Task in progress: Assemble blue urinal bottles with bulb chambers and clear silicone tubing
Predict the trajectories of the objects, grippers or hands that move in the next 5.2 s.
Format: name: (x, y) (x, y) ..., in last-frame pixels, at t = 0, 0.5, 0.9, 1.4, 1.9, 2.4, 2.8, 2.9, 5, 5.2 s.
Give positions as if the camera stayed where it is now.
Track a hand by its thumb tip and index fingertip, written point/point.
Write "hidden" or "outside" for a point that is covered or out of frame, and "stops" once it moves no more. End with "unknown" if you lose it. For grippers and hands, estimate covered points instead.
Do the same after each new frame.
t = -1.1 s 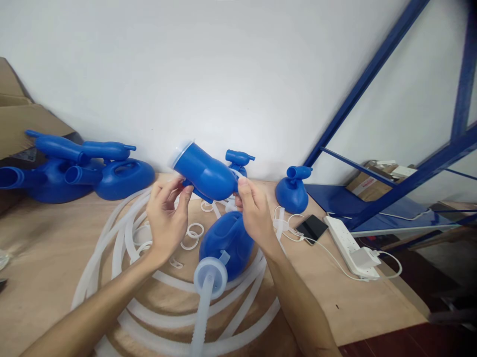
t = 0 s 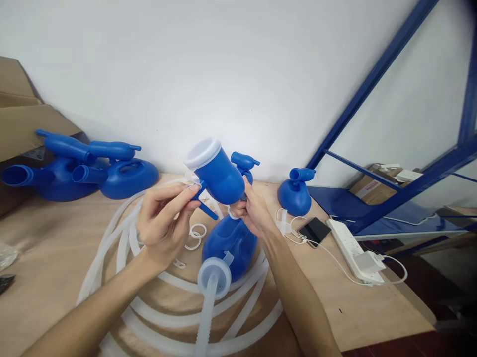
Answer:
blue bulb chamber: (218, 174) (221, 179) (199, 191) (200, 191) (203, 193) (217, 190) (218, 189) (217, 188) (258, 86) (364, 67)
blue urinal bottle: (230, 247) (230, 247) (230, 247) (230, 247) (230, 247) (230, 247) (230, 247) (230, 247) (256, 151) (294, 134)
clear tube with cap connector: (206, 317) (214, 321) (217, 317) (222, 316) (219, 319) (223, 319) (225, 318) (226, 317) hidden hidden
left hand: (196, 198)/(197, 188) (207, 199)/(184, 151) (188, 206)/(181, 170) (190, 202)/(177, 175) (192, 204)/(184, 178) (208, 202)/(197, 181) (210, 209)/(197, 177) (208, 207)/(196, 177) (258, 115)/(220, 56) (342, 123)/(299, 27)
right hand: (243, 171)/(246, 198) (255, 177)/(254, 196) (238, 210)/(235, 186) (251, 193)/(252, 181) (255, 195)/(252, 178) (258, 185)/(251, 171) (256, 188)/(253, 173) (256, 189)/(251, 174) (228, 271)/(256, 198) (233, 204)/(289, 156)

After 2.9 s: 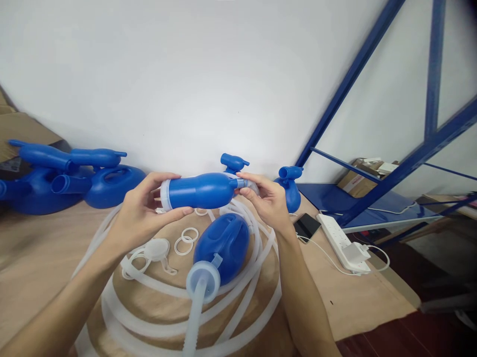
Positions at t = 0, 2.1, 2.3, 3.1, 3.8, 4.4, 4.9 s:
blue bulb chamber: (200, 191) (220, 93) (293, 79) outside (375, 124) (342, 155) (302, 172)
blue urinal bottle: (221, 246) (219, 154) (257, 136) (438, 72) (339, 155) (324, 181) (292, 191)
clear tube with cap connector: (194, 317) hidden hidden (410, 253) (402, 269) (368, 271) (326, 262)
blue urinal bottle: (290, 195) (290, 195) (290, 195) (290, 195) (287, 195) (272, 177) (210, 196)
blue bulb chamber: (291, 173) (291, 173) (291, 173) (291, 173) (292, 172) (278, 149) (219, 148)
left hand: (193, 211)/(180, 181) (225, 120)/(187, 64) (296, 125)/(251, 38) (301, 156)/(306, 133) (301, 189)/(295, 182) (275, 159)/(274, 160) (213, 173)/(212, 160)
right hand: (239, 189)/(234, 175) (214, 273)/(238, 199) (216, 206)/(268, 156) outside/(467, 91) (387, 160)/(366, 155) (345, 172)/(335, 183) (308, 201)/(304, 199)

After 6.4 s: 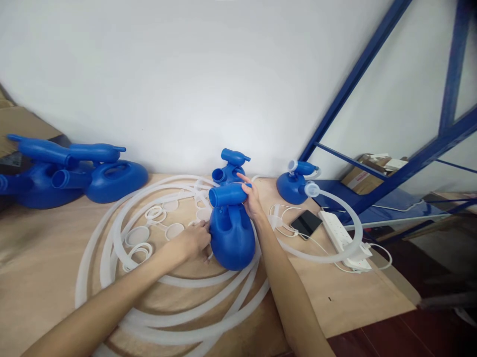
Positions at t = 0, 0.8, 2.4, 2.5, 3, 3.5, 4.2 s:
blue urinal bottle: (233, 237) (225, 240) (227, 245) (229, 244) (235, 248) (229, 255) (229, 249)
blue bulb chamber: (228, 195) (226, 195) (232, 202) (238, 203) (227, 208) (214, 220) (216, 212)
white sealing ring: (204, 252) (207, 197) (229, 209) (238, 211) (219, 219) (208, 236) (203, 224)
white sealing ring: (196, 228) (196, 228) hidden (192, 226) (184, 205) (188, 203) (193, 201)
left hand: (205, 260)/(205, 249) (213, 205)/(210, 187) unknown
right hand: (240, 183)/(236, 173) (242, 178)/(231, 183) (235, 173)/(226, 176) (238, 172)/(230, 174) (232, 176)/(225, 179) (218, 185)/(208, 187) (228, 182)/(221, 184)

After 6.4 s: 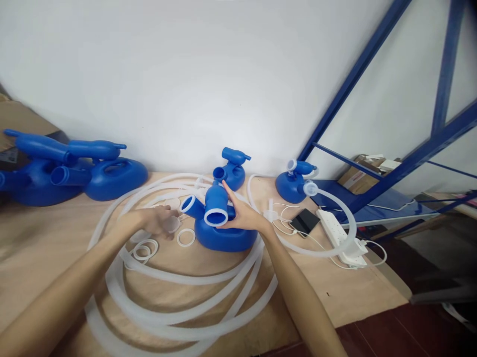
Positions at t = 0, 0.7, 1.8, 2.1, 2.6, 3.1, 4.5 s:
blue urinal bottle: (226, 230) (227, 232) (228, 231) (230, 229) (234, 235) stops
blue bulb chamber: (217, 204) (215, 204) (218, 199) (211, 211) (207, 199) (218, 203) (210, 221)
translucent lid with strap: (171, 224) (173, 215) (212, 209) (194, 221) (178, 178) (185, 198) (193, 215)
left hand: (170, 232)/(177, 218) (169, 228)/(157, 214) (213, 211)/(220, 214) (204, 222)/(211, 207) (200, 166)/(204, 174) (215, 206)/(204, 142) (211, 215)/(223, 191)
right hand: (217, 229)/(223, 179) (215, 228)/(220, 185) (220, 217)/(220, 180) (218, 217)/(217, 183) (209, 231)/(205, 180) (236, 217)/(209, 186) (221, 190)/(206, 188)

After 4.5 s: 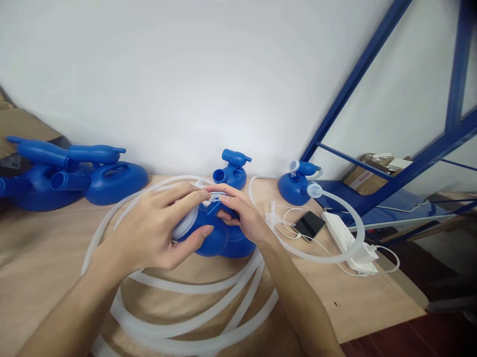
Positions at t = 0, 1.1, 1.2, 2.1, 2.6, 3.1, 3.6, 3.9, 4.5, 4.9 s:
blue bulb chamber: (205, 228) (199, 242) (199, 242) (199, 242) (214, 221) (225, 212) (210, 195) (182, 200) (158, 209) (171, 213)
translucent lid with strap: (185, 222) hidden hidden hidden (191, 207) (203, 201) (186, 183) hidden hidden hidden
clear tube with cap connector: (175, 326) (175, 326) (175, 326) (175, 326) (175, 326) (175, 326) (173, 328) (172, 330) (173, 328) (174, 317)
left hand: (205, 222)/(218, 196) (204, 230)/(212, 220) (203, 230)/(211, 221) (200, 226)/(214, 217) (214, 214)/(216, 195) (223, 205)/(218, 179) (203, 175)/(194, 171) (173, 169)/(168, 174) (160, 189)/(151, 198) unknown
right hand: (217, 195)/(201, 192) (210, 205)/(199, 202) (210, 207)/(197, 201) (211, 203)/(202, 198) (214, 201)/(219, 199) (231, 194)/(230, 182) (266, 221)/(270, 200) (264, 226)/(265, 213) (269, 220)/(268, 212) (271, 213)/(265, 210)

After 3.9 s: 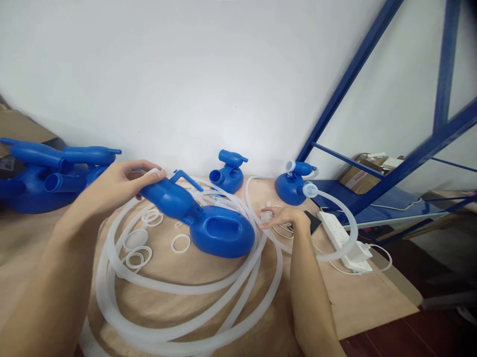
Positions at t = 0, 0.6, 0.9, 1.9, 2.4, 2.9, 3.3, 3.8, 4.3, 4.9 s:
blue bulb chamber: (171, 198) (152, 210) (162, 211) stops
clear tube with cap connector: (168, 331) (169, 329) (170, 318) (227, 249) (191, 265) (128, 294) (68, 321) (115, 315) (134, 317) (137, 308)
left hand: (167, 170)/(163, 174) (155, 190)/(147, 199) unknown
right hand: (260, 226)/(261, 212) (265, 219)/(264, 212) (266, 213)/(261, 210) (265, 213)/(260, 207) (266, 211)/(270, 202) (206, 216)/(202, 198) (206, 218)/(198, 211) (204, 224)/(196, 217) stops

